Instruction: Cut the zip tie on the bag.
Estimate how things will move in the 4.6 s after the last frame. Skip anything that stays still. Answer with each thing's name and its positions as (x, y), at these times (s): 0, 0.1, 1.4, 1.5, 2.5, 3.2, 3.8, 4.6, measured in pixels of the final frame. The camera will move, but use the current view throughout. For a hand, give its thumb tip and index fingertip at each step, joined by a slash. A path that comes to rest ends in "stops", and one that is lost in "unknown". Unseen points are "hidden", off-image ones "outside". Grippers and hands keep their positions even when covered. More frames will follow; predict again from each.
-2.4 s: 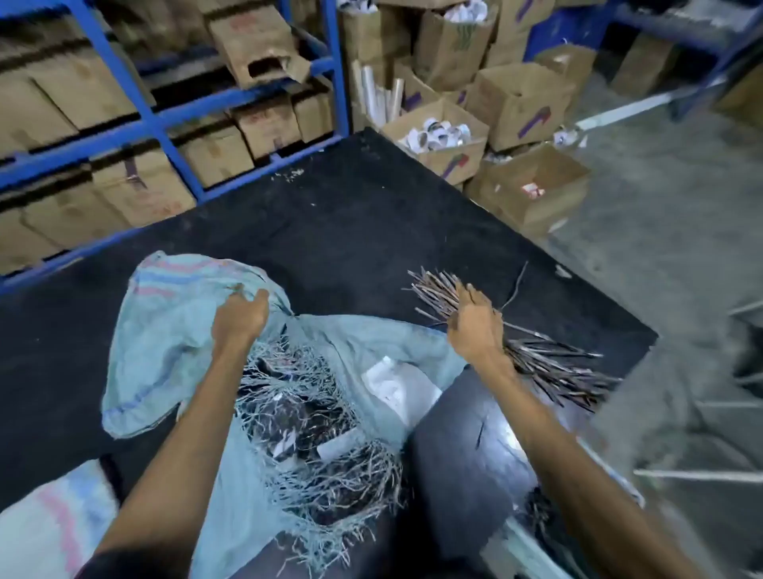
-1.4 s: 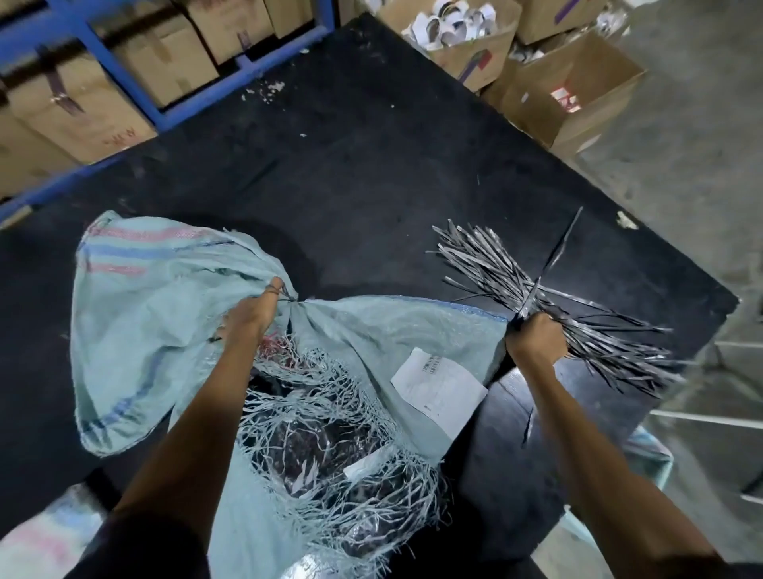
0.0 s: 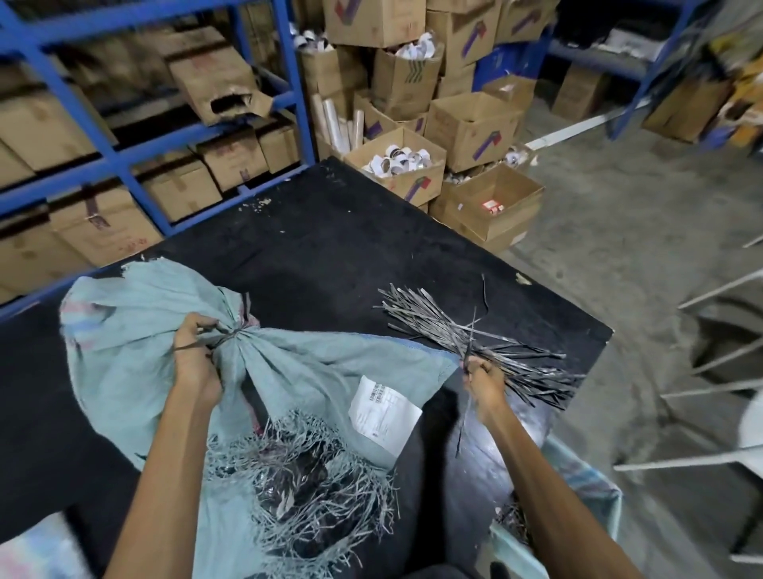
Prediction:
teal woven sack with frayed hole: (256, 400) (258, 401) (239, 435) (236, 434) (242, 444) (240, 444) (240, 445) (245, 448)
green-and-black handled scissors: (469, 356) (472, 358) (308, 376) (315, 370) (289, 417) (279, 420) (285, 420) (276, 431)
left hand: (216, 320)/(218, 328) (222, 316)/(229, 326) (236, 364)/(212, 346) (231, 351)/(202, 336) (195, 355)/(198, 356) (201, 356)/(215, 351) (191, 358)/(207, 359) (196, 361)/(216, 364)
right hand: (468, 368)/(462, 365) (476, 360)/(467, 359) (316, 404)/(346, 387) (335, 398)/(355, 382) (296, 440)/(312, 440) (284, 452)/(316, 430) (296, 442)/(323, 422) (273, 467)/(318, 421)

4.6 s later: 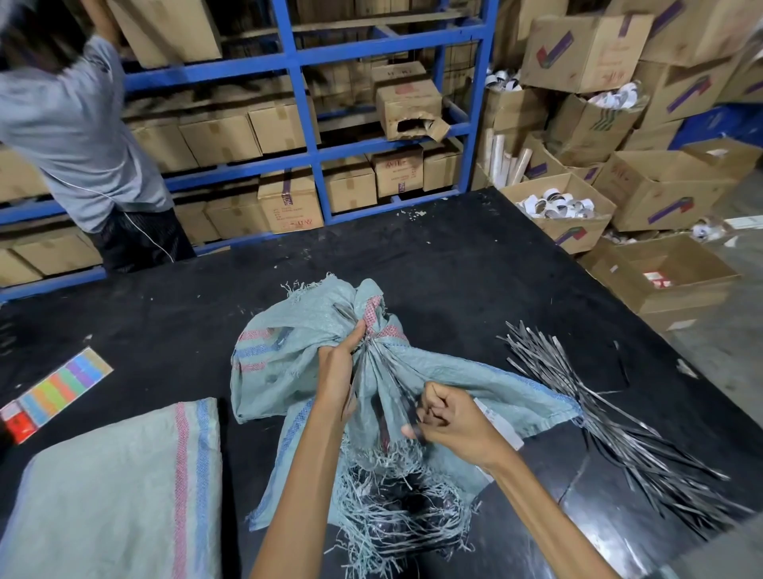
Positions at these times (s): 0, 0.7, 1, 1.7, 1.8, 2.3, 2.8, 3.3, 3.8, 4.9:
green-and-black handled scissors: (408, 402) (407, 409) (411, 411) (407, 410) (408, 410) (402, 400) (419, 408) (426, 414) (423, 407) (493, 350)
left hand: (368, 319)/(371, 329) (369, 331)/(380, 334) (376, 329)/(384, 335) (374, 334)/(385, 334) (374, 333)/(385, 334) (377, 328)/(392, 336) (383, 323)/(367, 341) (389, 336)/(363, 348) (389, 338)/(391, 342) (390, 336)/(386, 347)
right hand: (399, 430)/(443, 411) (408, 433)/(446, 416) (405, 433)/(448, 418) (404, 433)/(447, 418) (402, 434)/(447, 418) (397, 424)/(441, 413) (408, 424)/(444, 420) (417, 430)/(454, 420) (411, 427)/(443, 418) (487, 374)/(509, 377)

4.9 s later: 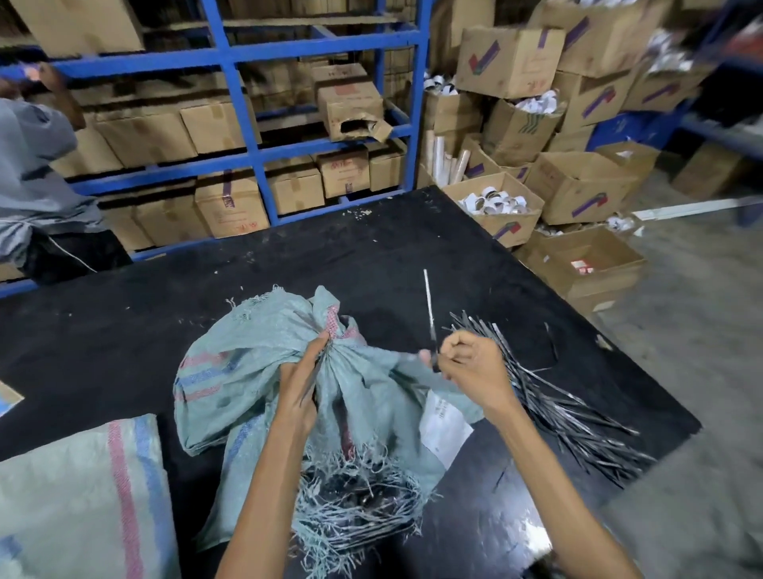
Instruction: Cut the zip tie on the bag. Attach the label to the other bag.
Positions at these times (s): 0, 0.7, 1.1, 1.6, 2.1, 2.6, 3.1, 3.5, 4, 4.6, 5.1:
teal woven sack with frayed hole: (328, 406) (333, 413) (333, 415) (330, 403) (323, 411) (325, 415) (319, 419) (324, 414) (325, 421) (323, 388) (323, 388)
green-and-black handled scissors: (433, 338) (516, 396) (513, 405) stops
single grey zip tie: (327, 345) (327, 345) (327, 345) (327, 345) (318, 370) (263, 439) outside outside outside outside outside
left hand: (330, 332)/(328, 344) (351, 344)/(346, 342) (356, 340)/(350, 340) (345, 341)/(342, 340) (326, 377)/(319, 390) (268, 445)/(264, 440) outside outside (358, 570)/(346, 562) (416, 428)/(411, 407) (400, 432)/(376, 364)
right hand: (426, 361)/(445, 361) (508, 391)/(533, 395) (515, 384)/(525, 379) (356, 335)/(359, 339) (337, 373)/(339, 363) (345, 366)/(349, 356) (347, 392)/(358, 386) (348, 392)/(352, 383) (345, 381)/(349, 369) (417, 335)/(403, 334) (447, 389)/(427, 375)

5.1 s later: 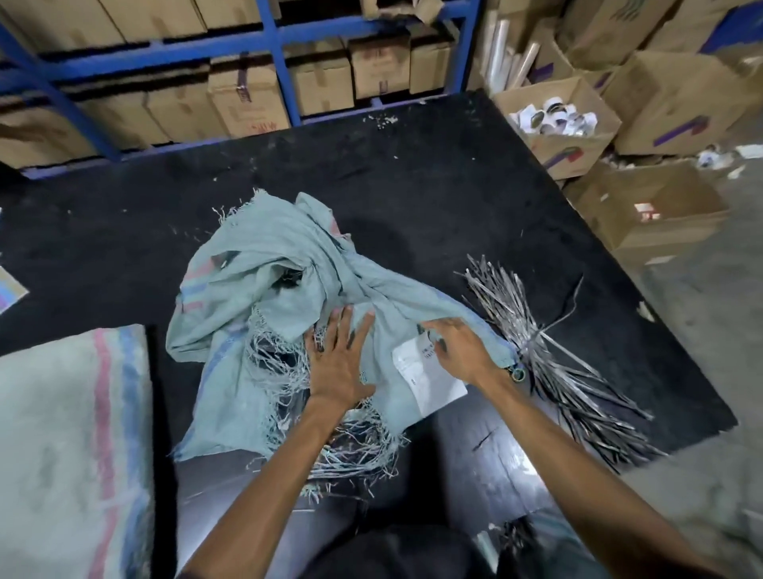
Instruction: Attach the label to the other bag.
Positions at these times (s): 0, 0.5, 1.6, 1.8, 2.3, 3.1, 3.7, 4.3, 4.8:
white shipping label: (427, 374) (424, 372) (373, 386) (285, 415) (36, 511) (31, 423) (68, 423) (56, 423) (45, 422)
left hand: (381, 384)/(363, 310) (371, 376)/(367, 299) (316, 427)/(309, 403) (226, 484)/(197, 466) outside outside (42, 456)/(31, 405) (48, 410)/(41, 371) (168, 275)/(175, 277)
right hand: (443, 345)/(424, 326) (433, 342)/(434, 340) (378, 402)/(390, 354) (290, 434)/(282, 380) (43, 535)/outside (18, 455)/(34, 393) (67, 444)/(63, 395) (87, 396)/(91, 343) (244, 263)/(262, 223)

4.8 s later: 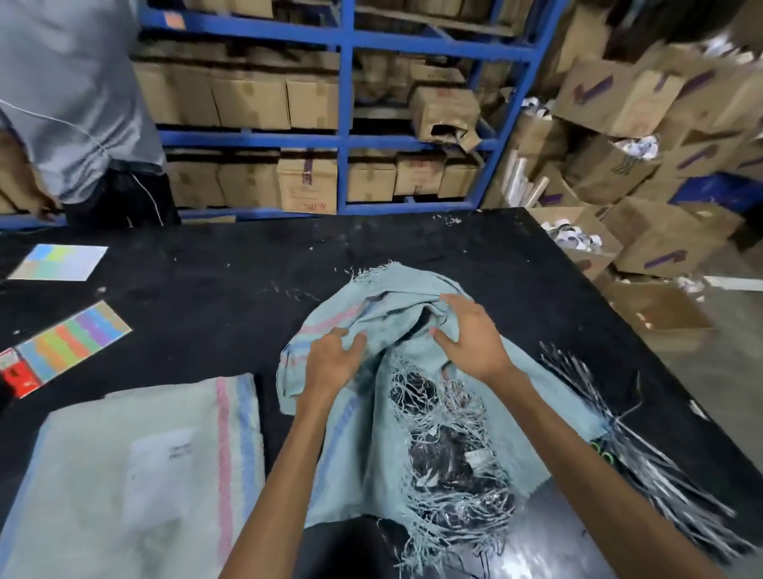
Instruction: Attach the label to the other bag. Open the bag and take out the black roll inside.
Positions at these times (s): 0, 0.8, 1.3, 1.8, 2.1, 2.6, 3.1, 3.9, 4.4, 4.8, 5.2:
teal woven sack with frayed hole: (417, 394) (406, 392) (428, 322) (471, 373) (472, 374) (462, 390) (466, 399) (418, 406) (457, 393) (453, 370) (447, 382)
left hand: (363, 332)/(347, 334) (346, 301)/(352, 321) (348, 137)/(381, 146) (507, 233)/(532, 282) (438, 306)/(466, 340) (373, 419)/(298, 385) (408, 322)/(420, 332) (364, 263)/(365, 279) (447, 302)/(426, 303) (331, 287)/(307, 260) (347, 276)/(375, 289)
right hand: (434, 329)/(444, 297) (387, 291)/(383, 285) (475, 201)/(444, 216) (511, 232)/(494, 266) (579, 228)/(559, 226) (617, 272)/(579, 269) (660, 278)/(633, 242) (510, 372)/(543, 359) (621, 216)/(590, 228) (609, 230)/(593, 234) (600, 248)/(597, 252)

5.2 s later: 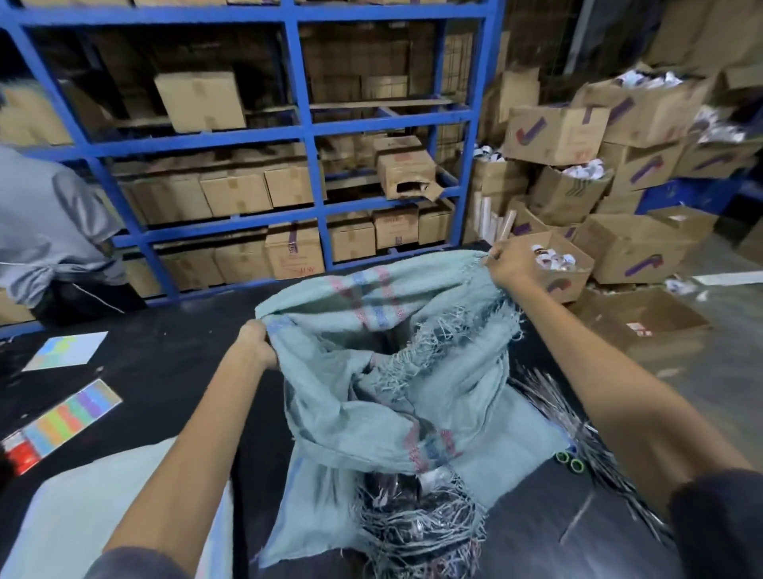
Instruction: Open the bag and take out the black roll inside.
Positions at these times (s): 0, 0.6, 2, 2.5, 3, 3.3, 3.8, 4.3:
teal woven sack with frayed hole: (399, 406) (389, 406) (404, 416) (394, 425) (393, 429) (398, 430) (398, 450) (401, 432)
left hand: (274, 317)/(300, 324) (218, 358)/(205, 357) (260, 377)/(274, 373) (262, 412)/(224, 400) (261, 396)/(269, 392) (216, 400)/(228, 386) (263, 444)/(213, 454) (240, 442)/(251, 442)
right hand: (487, 260)/(488, 264) (482, 296)/(493, 282) (486, 319)/(478, 325) (481, 357)/(484, 324) (478, 327)/(472, 318) (508, 336)/(500, 342) (485, 373)/(483, 331) (479, 347)/(480, 335)

